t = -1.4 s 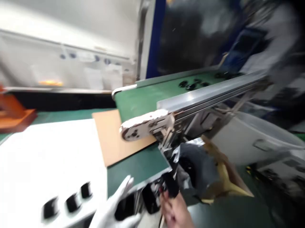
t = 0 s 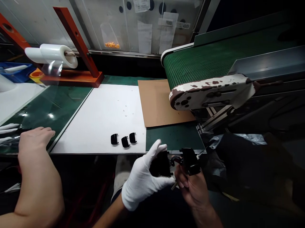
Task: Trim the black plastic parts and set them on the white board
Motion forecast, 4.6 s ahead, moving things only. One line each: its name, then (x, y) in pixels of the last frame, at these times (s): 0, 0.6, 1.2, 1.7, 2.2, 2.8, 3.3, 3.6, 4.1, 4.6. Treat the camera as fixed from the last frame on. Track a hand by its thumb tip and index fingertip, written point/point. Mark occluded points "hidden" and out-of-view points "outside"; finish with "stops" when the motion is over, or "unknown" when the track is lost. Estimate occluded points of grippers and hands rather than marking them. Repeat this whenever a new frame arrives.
glossy black plastic part: (161, 165) (161, 165) (162, 168) (166, 175) (162, 172) (146, 180) (138, 165) (127, 146) (135, 151) (144, 160)
glossy black plastic part: (191, 161) (189, 166) (185, 170) (187, 172) hidden hidden (155, 163) (159, 125) (153, 116) (160, 126)
slim trimming knife: (175, 185) (173, 189) (187, 173) (178, 175) (170, 170) (161, 165) (157, 166) (165, 138) (162, 124) (173, 138)
left hand: (173, 179)/(160, 140) (176, 180)/(156, 138) (167, 180)/(170, 144) (179, 191)/(164, 152) (177, 187)/(167, 155) (153, 194)/(156, 183) (146, 172)/(141, 150) (138, 158)/(128, 135) (145, 160)/(139, 138) (158, 172)/(150, 145)
right hand: (177, 165)/(180, 166) (181, 165)/(184, 174) (181, 169)/(179, 170) (176, 170)/(171, 172) unknown

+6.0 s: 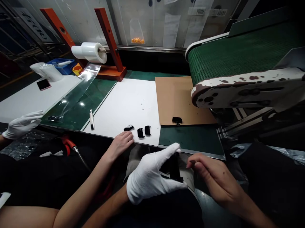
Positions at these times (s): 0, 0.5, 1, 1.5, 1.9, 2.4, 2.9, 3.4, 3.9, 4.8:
glossy black plastic part: (173, 167) (177, 173) (176, 174) (175, 175) (174, 173) (173, 170) (177, 173) (175, 175) (173, 174) (171, 174)
left hand: (133, 138)/(135, 141) (133, 135)/(132, 139) (173, 183)/(173, 155) (185, 194)/(181, 149) (184, 192)/(179, 147) (184, 190)/(176, 145) (185, 197)/(175, 145) (180, 195)/(179, 147) (179, 192)/(176, 146) (179, 187)/(174, 148)
right hand: (196, 166)/(188, 171) (172, 208)/(180, 168) (173, 203)/(178, 168) (175, 200)/(181, 174) (174, 198)/(179, 173) (173, 193)/(182, 181) (169, 201)/(181, 167) (168, 203)/(182, 171) (169, 199)/(177, 165) (170, 197)/(177, 172)

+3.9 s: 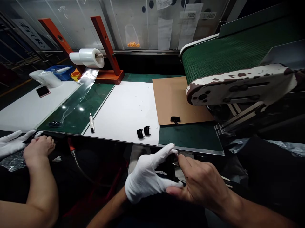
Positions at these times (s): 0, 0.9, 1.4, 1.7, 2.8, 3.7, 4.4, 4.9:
glossy black plastic part: (170, 168) (168, 167) (167, 163) (167, 164) hidden (128, 130) stops
glossy black plastic part: (175, 119) (175, 119) (175, 119) (175, 119) (175, 119) (188, 128) (184, 142) (178, 150)
slim trimming knife: hidden hidden hidden hidden (183, 167) (201, 150) (212, 159) (207, 158)
left hand: (178, 187)/(173, 143) (178, 182)/(171, 145) (178, 177)/(169, 140) (178, 179)/(169, 142) (145, 130)/(139, 115) (184, 136)/(188, 117) (175, 161)/(175, 126) (181, 162)/(186, 133)
right hand: (168, 192)/(176, 161) (169, 190)/(176, 168) (168, 188)/(178, 168) (167, 187)/(177, 169) (178, 167)/(175, 162) (189, 145)/(189, 141) (197, 147)/(193, 149) (192, 151)/(190, 155)

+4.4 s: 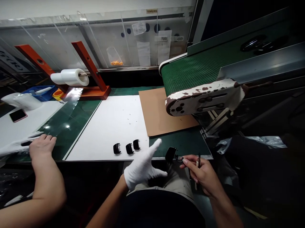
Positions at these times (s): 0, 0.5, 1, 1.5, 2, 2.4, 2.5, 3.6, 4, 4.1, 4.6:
glossy black plastic part: (171, 155) (166, 164) (164, 174) (171, 184) hidden hidden hidden (178, 186) (177, 188) (176, 188) (175, 183)
slim trimming knife: (198, 168) (193, 168) (191, 174) (182, 180) (179, 173) (227, 166) (236, 166) hidden hidden hidden hidden
left hand: (165, 175)/(161, 139) (170, 176)/(171, 144) (170, 183)/(170, 155) (179, 199)/(177, 170) (168, 183)/(174, 176) unknown
right hand: (183, 158)/(181, 160) (178, 163)/(179, 167) (176, 168)/(178, 177) (175, 177)/(175, 183) (173, 175)/(176, 180) (218, 162)/(214, 164) (225, 161)/(222, 163) outside/(189, 188) outside/(183, 184) outside/(184, 184) (174, 216)/(184, 181)

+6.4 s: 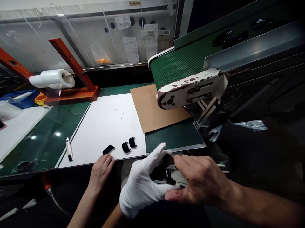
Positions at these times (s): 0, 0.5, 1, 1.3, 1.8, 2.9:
left hand: (118, 162)/(121, 161) (178, 187)/(166, 145) (176, 185)/(163, 142) (177, 188)/(167, 144) (176, 189)/(167, 147) (173, 182)/(164, 143)
right hand: (166, 200)/(180, 172) (166, 198)/(178, 173) (164, 196)/(179, 168) (165, 204)/(178, 168) (167, 205)/(180, 172) (197, 184)/(188, 165)

